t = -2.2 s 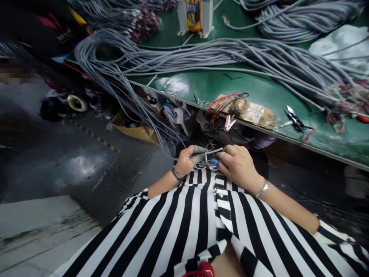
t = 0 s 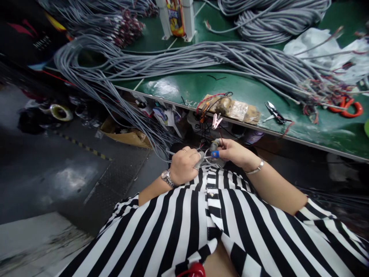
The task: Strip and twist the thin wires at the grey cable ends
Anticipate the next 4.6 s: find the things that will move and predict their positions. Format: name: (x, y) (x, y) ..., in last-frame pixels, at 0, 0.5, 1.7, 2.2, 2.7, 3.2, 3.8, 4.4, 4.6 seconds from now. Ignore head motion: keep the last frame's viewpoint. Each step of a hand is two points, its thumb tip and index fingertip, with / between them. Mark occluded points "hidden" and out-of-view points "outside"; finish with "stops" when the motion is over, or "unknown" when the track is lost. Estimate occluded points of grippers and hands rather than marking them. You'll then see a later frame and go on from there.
grey multi-core cable: (205, 156) (200, 158) (202, 144) (208, 130) (213, 129) (212, 137) (208, 146) (211, 138) (212, 139)
left hand: (196, 162)/(198, 164) (196, 160)/(196, 160) (197, 147)/(197, 145) (207, 129)/(205, 132) (212, 130)/(208, 134) (209, 137)/(207, 139) (204, 148)/(203, 146) (207, 139)/(207, 139) (209, 140)/(208, 141)
right hand: (212, 156)/(214, 151) (207, 148)/(207, 145) (230, 129)/(227, 139) (221, 116)/(219, 127) (223, 111)/(220, 127) (226, 115)/(217, 129) (227, 112)/(219, 127) (223, 111)/(215, 125) (222, 110)/(215, 122)

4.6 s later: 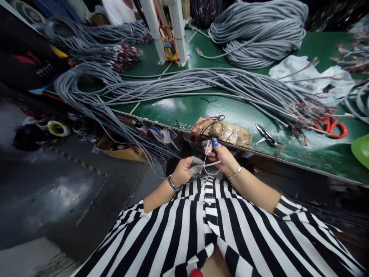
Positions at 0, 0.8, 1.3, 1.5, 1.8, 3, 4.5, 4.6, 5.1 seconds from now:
grey multi-core cable: (206, 165) (201, 173) (199, 161) (198, 159) (201, 157) (206, 159) (207, 157) (207, 158) (196, 178)
left hand: (203, 168)/(203, 167) (196, 177)/(199, 176) (195, 166)/(196, 165) (195, 162)/(196, 165) (198, 159)/(199, 162) (203, 162)/(201, 165) (205, 160)/(203, 162) (204, 161)/(202, 163) (193, 184)/(192, 182)
right hand: (214, 138)/(208, 148) (215, 170)/(215, 171) (220, 164)/(219, 172) (219, 154)/(216, 162) (212, 145)/(211, 154) (220, 138)/(211, 150) (212, 141)/(210, 152) (215, 141)/(210, 153) (212, 154)/(208, 165)

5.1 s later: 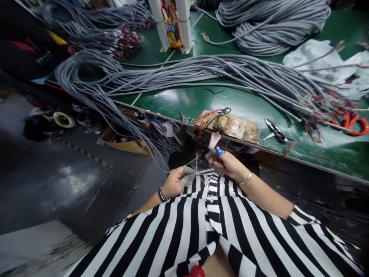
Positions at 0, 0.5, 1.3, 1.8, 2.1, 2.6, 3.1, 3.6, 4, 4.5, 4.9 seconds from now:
grey multi-core cable: (198, 173) (198, 171) (202, 175) (205, 158) (207, 159) (204, 166) (197, 173) (197, 165) stops
left hand: (195, 179)/(194, 176) (197, 175)/(194, 173) (198, 178)/(198, 179) (200, 161)/(201, 162) (203, 162)/(203, 163) (199, 169)/(199, 169) (200, 176)/(197, 172) (196, 167)/(193, 170) (197, 169)/(193, 172) (196, 170)/(194, 174) (200, 174)/(197, 173)
right hand: (216, 149)/(211, 160) (213, 169)/(208, 162) (218, 147)/(220, 153) (220, 134)/(212, 146) (221, 132)/(213, 143) (227, 136)/(215, 147) (207, 166)/(209, 168) (216, 164)/(223, 165) (216, 164)/(224, 164) (212, 166)/(223, 169) (209, 164)/(219, 169)

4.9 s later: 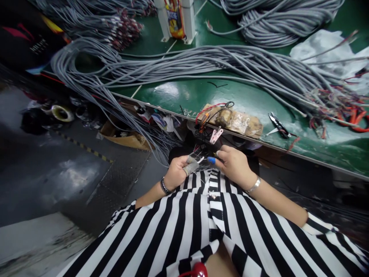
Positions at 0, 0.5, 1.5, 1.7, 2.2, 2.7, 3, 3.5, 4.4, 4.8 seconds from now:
left hand: (201, 168)/(198, 167) (203, 169)/(200, 167) (198, 160)/(197, 161) (198, 161)/(197, 161) (200, 162)/(199, 164) (205, 167)/(203, 166) (200, 159)/(198, 162) (203, 161)/(201, 162) (202, 163)/(204, 162) (198, 160)/(198, 160)
right hand: (211, 159)/(221, 164) (210, 157)/(222, 164) (219, 159)/(227, 162) (219, 159)/(227, 162) (214, 160)/(223, 166) (212, 157)/(222, 164) (214, 165)/(223, 169) (211, 165)/(211, 168) (205, 174)/(209, 177) (276, 134)/(279, 129)

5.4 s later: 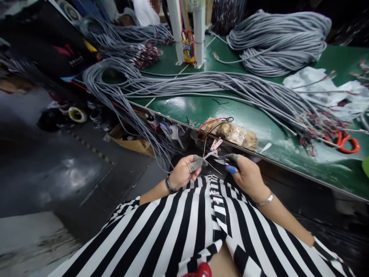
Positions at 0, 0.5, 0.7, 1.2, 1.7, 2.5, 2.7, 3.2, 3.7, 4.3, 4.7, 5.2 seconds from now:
grey multi-core cable: (205, 158) (205, 162) (204, 161) (207, 165) (207, 168) (200, 160) (199, 160) (200, 161) (200, 162) (201, 163) (204, 167) (204, 167)
small black wire cutters: (224, 160) (215, 162) (218, 162) (219, 160) (220, 162) (214, 159) (213, 159) (213, 161) (215, 162) (215, 163) (216, 167) (217, 167)
left hand: (203, 160)/(201, 165) (206, 163)/(202, 169) (204, 162)/(202, 168) (209, 170)/(207, 167) (207, 170)/(205, 172) (199, 161)/(198, 165) (198, 162)/(197, 165) (200, 162)/(197, 166) (200, 163)/(198, 166) (201, 163)/(197, 167) (204, 167)/(200, 172) (204, 168)/(201, 171)
right hand: (232, 164)/(230, 158) (224, 166)/(224, 169) (224, 165)/(222, 166) (210, 164)/(213, 163) (214, 167)/(213, 167) (217, 164)/(215, 157) (216, 165)/(214, 158) (216, 166)/(215, 160) (218, 167)/(216, 161) (218, 168)/(216, 164) (217, 171)/(214, 168) (215, 171)/(208, 167)

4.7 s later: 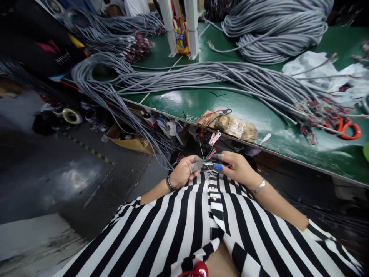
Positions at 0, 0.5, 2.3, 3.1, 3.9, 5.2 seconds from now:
grey multi-core cable: (203, 162) (204, 162) (190, 159) hidden hidden hidden
small black wire cutters: (216, 161) (217, 161) (255, 139) (275, 131) (284, 133) (281, 136)
grey multi-core cable: hidden hidden hidden (220, 86) (204, 124) (192, 173)
left hand: (203, 162)/(199, 167) (203, 163)/(201, 166) (190, 153)/(187, 143) (221, 95)/(222, 88) (203, 131)/(206, 129) (154, 175)/(152, 178)
right hand: (217, 165)/(213, 162) (214, 165)/(208, 162) (253, 144)/(249, 141) (285, 136)/(284, 131) (292, 138)/(296, 129) (242, 170)/(239, 171)

